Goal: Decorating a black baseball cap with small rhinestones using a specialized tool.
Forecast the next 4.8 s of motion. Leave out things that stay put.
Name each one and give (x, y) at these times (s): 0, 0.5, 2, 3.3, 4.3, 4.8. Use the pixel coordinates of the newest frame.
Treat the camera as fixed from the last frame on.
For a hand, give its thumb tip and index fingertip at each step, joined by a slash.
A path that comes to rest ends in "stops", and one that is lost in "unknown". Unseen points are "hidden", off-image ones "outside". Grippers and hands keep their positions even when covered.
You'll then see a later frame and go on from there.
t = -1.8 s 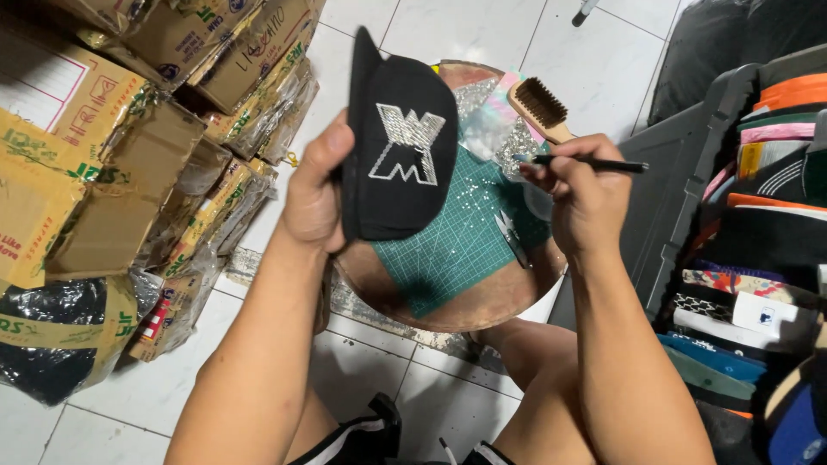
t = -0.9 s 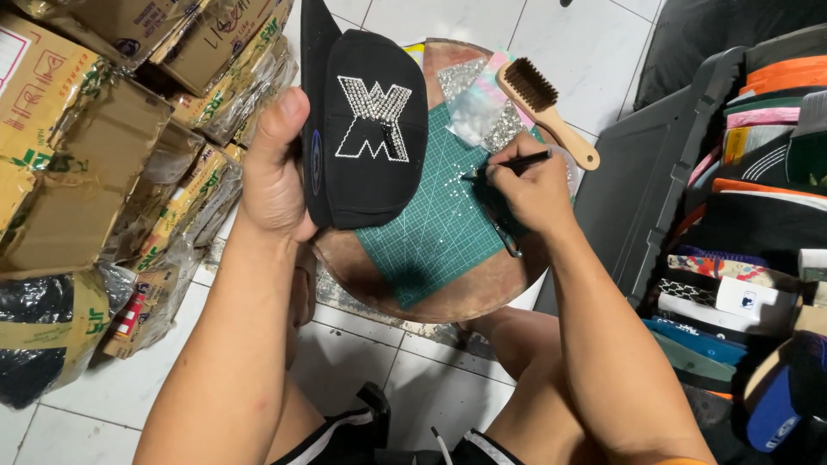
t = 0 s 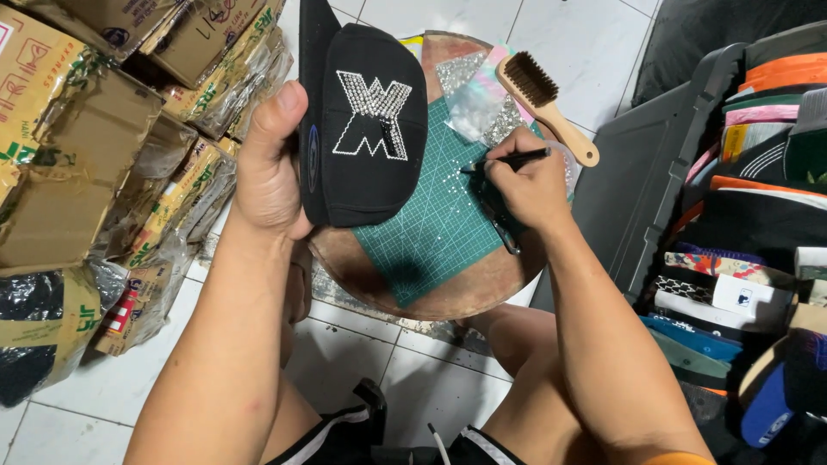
black baseball cap with rhinestone logo: (363, 121) (366, 123) (405, 173) (375, 149) (356, 140) (347, 137)
black rhinestone picker pen: (510, 159) (506, 163) (532, 151) (503, 157) (513, 156) (542, 142)
left hand: (296, 92)/(357, 72) (301, 94)/(360, 73) (391, 123)/(414, 119) (332, 97)/(379, 83) (295, 82)/(360, 77) (279, 78)/(348, 74)
right hand: (494, 164)/(491, 163) (492, 168)/(485, 166) (544, 148)/(526, 147) (482, 155)/(480, 154) (492, 160)/(493, 154) (527, 144)/(528, 138)

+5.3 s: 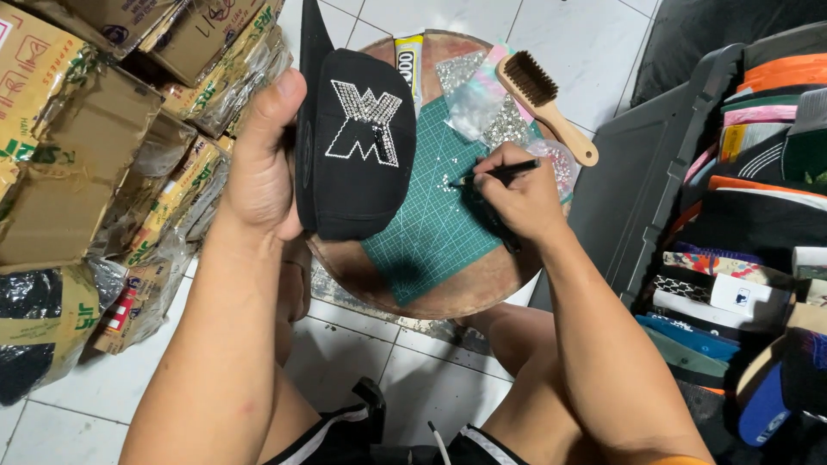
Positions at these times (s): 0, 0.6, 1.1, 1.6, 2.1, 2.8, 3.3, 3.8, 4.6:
black baseball cap with rhinestone logo: (355, 138) (356, 138) (370, 143) (404, 166) (411, 171) (411, 170) (412, 170) (416, 165) (424, 148)
black rhinestone picker pen: (499, 173) (491, 177) (530, 150) (542, 152) (537, 166) (521, 175) (519, 176) (521, 180) (528, 190)
left hand: (293, 81)/(353, 77) (298, 83)/(351, 82) (319, 89)/(381, 94) (391, 120)/(412, 110) (407, 123)/(422, 115) (411, 129)/(425, 113) (414, 129)/(427, 111) (407, 134)/(424, 107) (389, 154)/(423, 99)
right hand: (482, 177)/(478, 175) (476, 181)/(469, 179) (517, 155)/(521, 153) (544, 146)/(531, 146) (515, 166)/(515, 162) (493, 165)/(498, 164) (493, 165)/(499, 166) (495, 168)/(500, 167) (495, 181)/(500, 180)

